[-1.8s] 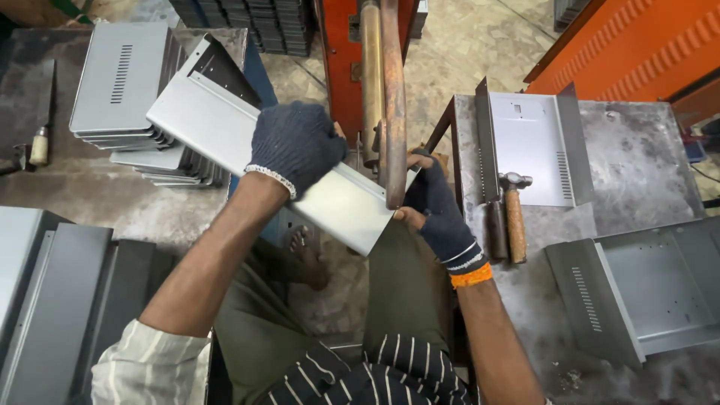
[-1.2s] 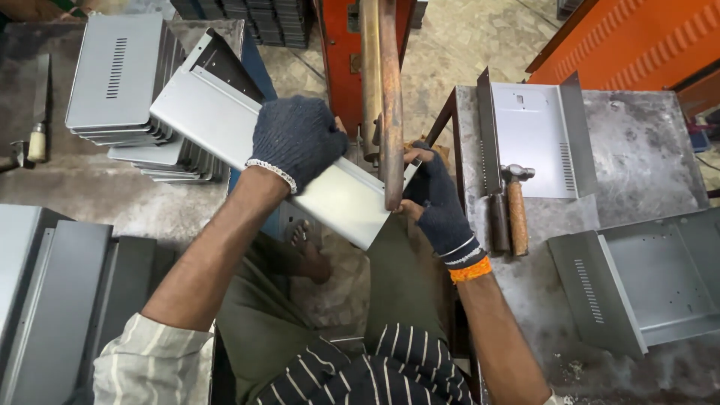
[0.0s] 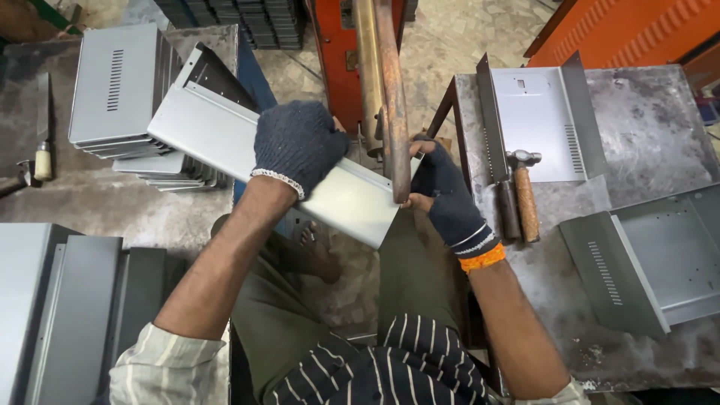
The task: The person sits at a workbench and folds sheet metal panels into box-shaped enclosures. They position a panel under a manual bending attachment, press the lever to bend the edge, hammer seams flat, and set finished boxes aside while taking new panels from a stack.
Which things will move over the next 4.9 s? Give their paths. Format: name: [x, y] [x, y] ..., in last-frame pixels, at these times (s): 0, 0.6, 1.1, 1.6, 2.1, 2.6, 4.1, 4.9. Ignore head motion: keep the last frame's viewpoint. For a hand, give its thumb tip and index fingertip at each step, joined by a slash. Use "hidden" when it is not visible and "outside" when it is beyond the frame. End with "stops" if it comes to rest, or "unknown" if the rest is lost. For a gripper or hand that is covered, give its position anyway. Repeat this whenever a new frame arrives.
grey sheet metal enclosure: [276, 151] [277, 145] [279, 142] [270, 130] [263, 175] [368, 339] outside [572, 296]
left hand: [340, 131]/[327, 138] [344, 133]/[325, 140] [350, 112]/[338, 115] [352, 108]/[339, 112] [350, 128]/[333, 137] [389, 223]/[364, 242] [539, 260]/[516, 279] [140, 247]/[88, 227]
right hand: [402, 199]/[412, 149] [402, 196]/[408, 146] [454, 136]/[425, 130] [474, 119]/[418, 139] [436, 182]/[424, 144] [494, 241]/[445, 200] [627, 226]/[647, 249] [289, 238]/[284, 231]

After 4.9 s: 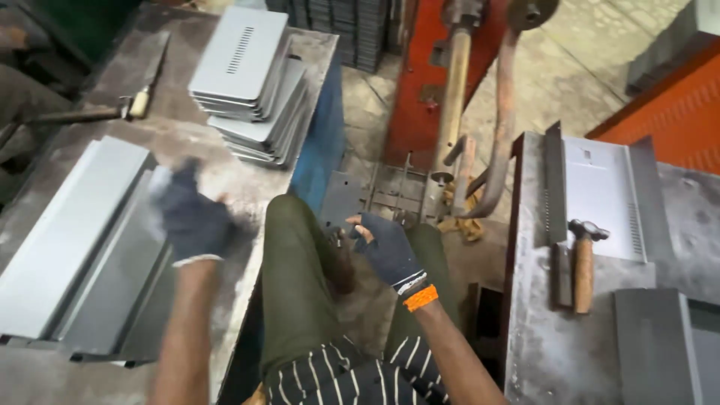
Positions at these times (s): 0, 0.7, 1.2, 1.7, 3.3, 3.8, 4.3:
folded metal panel with keyholes: [73, 234] [140, 244] [122, 221] [345, 109] hidden [540, 182] [536, 188]
small vented metal end plate: [238, 52] [238, 52] [238, 52] [238, 52] [251, 46] [300, 108] [356, 253]
left hand: [222, 198]/[190, 166] [194, 235]/[129, 232] [221, 247]/[200, 181] [312, 253]/[195, 243] [278, 69]/[263, 50] [281, 143]/[282, 107] [345, 221]/[374, 227]
right hand: [357, 229]/[353, 222] [319, 244]/[316, 232] [242, 249]/[225, 177] [359, 223]/[483, 157] unknown

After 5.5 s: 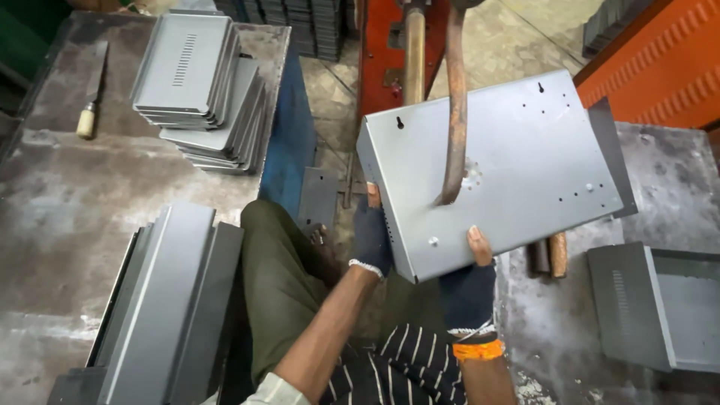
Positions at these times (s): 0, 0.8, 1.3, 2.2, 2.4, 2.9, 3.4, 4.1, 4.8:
folded metal panel with keyholes: [492, 174] [517, 124] [512, 124] [484, 151] [469, 158] [508, 144] [510, 138] [518, 134] [519, 134]
small vented metal end plate: [382, 208] [408, 163] [401, 160] [428, 224] [434, 239] [480, 233] [483, 233] hidden hidden
left hand: [370, 186]/[388, 193] [438, 241]/[390, 148] [435, 236]/[385, 144] [362, 184]/[349, 143] [363, 190]/[368, 162] [409, 187]/[426, 169] [407, 190]/[424, 171] [410, 187]/[423, 171] [447, 221]/[438, 181]
right hand: [450, 258]/[469, 237] [499, 191]/[494, 178] [495, 188]/[484, 172] [506, 218]/[494, 209] [523, 218]/[508, 209] [572, 201]/[551, 192] [572, 197]/[549, 185] [569, 192]/[549, 176] [562, 174]/[540, 164]

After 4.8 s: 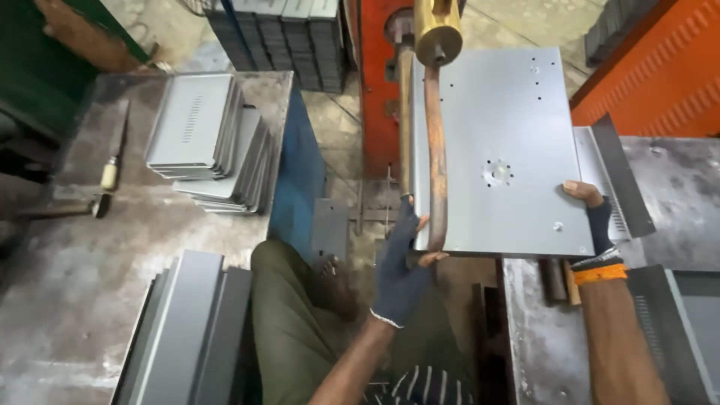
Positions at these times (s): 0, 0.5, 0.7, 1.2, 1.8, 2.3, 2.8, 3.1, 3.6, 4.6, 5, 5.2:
folded metal panel with keyholes: [501, 155] [455, 151] [460, 149] [418, 143] [405, 138] [455, 203] [450, 213] [436, 223] [433, 227] stops
small vented metal end plate: hidden hidden hidden hidden hidden [418, 265] [395, 273] [386, 273] [390, 277] [396, 288] [389, 278] [393, 275]
ball-peen hammer with wooden handle: [570, 250] [570, 250] [570, 250] [570, 250] [570, 250] [570, 250] [570, 250] [594, 256] [582, 254] [529, 367] [545, 361] [530, 353]
left hand: [437, 250]/[421, 212] [388, 233]/[364, 192] [377, 230]/[358, 193] [339, 223]/[325, 195] [321, 204]/[312, 183] [385, 238]/[377, 214] [405, 263]/[370, 212] [402, 256]/[364, 211] [401, 254]/[360, 213] [408, 256]/[363, 230] [376, 248]/[366, 248] [361, 237]/[375, 243]
right hand: [551, 190]/[529, 180] [530, 188]/[512, 183] [520, 186]/[496, 178] [484, 185]/[469, 178] [470, 188]/[457, 182] [506, 226]/[487, 215] [522, 238]/[534, 226] [544, 243]/[572, 228] [555, 249]/[579, 249] [486, 322]/[485, 296] [492, 312]/[489, 299] [501, 317]/[499, 300]

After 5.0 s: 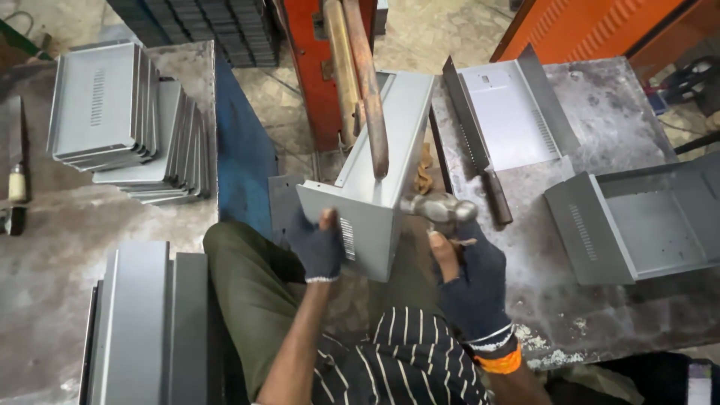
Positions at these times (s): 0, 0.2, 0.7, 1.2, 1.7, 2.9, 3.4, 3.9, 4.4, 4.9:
folded metal panel with keyholes: [377, 174] [379, 178] [349, 135] [350, 132] [350, 131] [378, 180] [407, 218] [467, 148] [476, 147] [479, 148]
small vented metal end plate: [349, 234] [352, 231] [318, 207] [322, 204] [321, 206] [342, 223] [353, 215] [371, 187] [371, 198] [370, 197]
ball-peen hammer with wooden handle: [452, 236] [448, 243] [447, 239] [454, 284] [463, 245] [515, 171] [472, 177] stops
left hand: [331, 206]/[323, 209] [315, 199]/[332, 205] [271, 199]/[300, 166] [274, 202]/[297, 171] [273, 213]/[296, 180] [290, 197]/[314, 184] [340, 164]/[339, 191] [376, 189]/[353, 129] [380, 201]/[355, 138] [378, 206]/[355, 147]
right hand: [436, 236]/[435, 227] [446, 241]/[445, 228] [446, 246]/[453, 224] [434, 287]/[428, 267] [443, 239]/[451, 209] [500, 176]/[512, 160] [413, 151]/[416, 152] [410, 120]/[432, 139] [414, 126]/[438, 146] [412, 135]/[436, 152]

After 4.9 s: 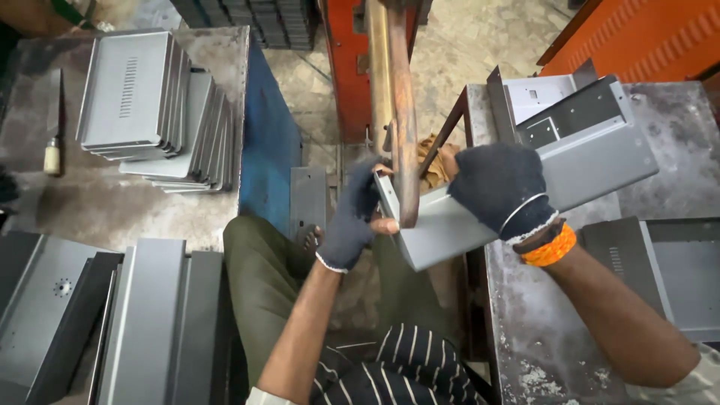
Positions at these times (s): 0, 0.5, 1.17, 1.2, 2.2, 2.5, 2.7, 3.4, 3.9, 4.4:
folded metal panel with keyholes: [518, 180] [496, 145] [487, 168] [491, 170] [347, 253] [296, 163] [291, 158] [294, 156] [305, 149] [318, 137]
small vented metal end plate: [391, 216] [380, 182] [381, 213] [384, 213] [437, 276] hidden hidden hidden hidden hidden
left hand: [400, 228]/[381, 160] [392, 187]/[368, 126] [327, 171]/[367, 152] [328, 171]/[368, 152] [361, 205]/[341, 233] [368, 163]/[351, 166] [362, 150]/[342, 156] [366, 158]/[346, 162] [375, 143]/[357, 141] [388, 134]/[368, 132]
right hand: [445, 156]/[469, 176] [433, 121]/[455, 136] [423, 142]/[445, 157] [425, 146]/[444, 160] [509, 231]/[494, 206] [410, 232]/[424, 171] [407, 220]/[424, 169] [410, 221]/[425, 175] [433, 185]/[431, 158] [466, 154]/[437, 152]

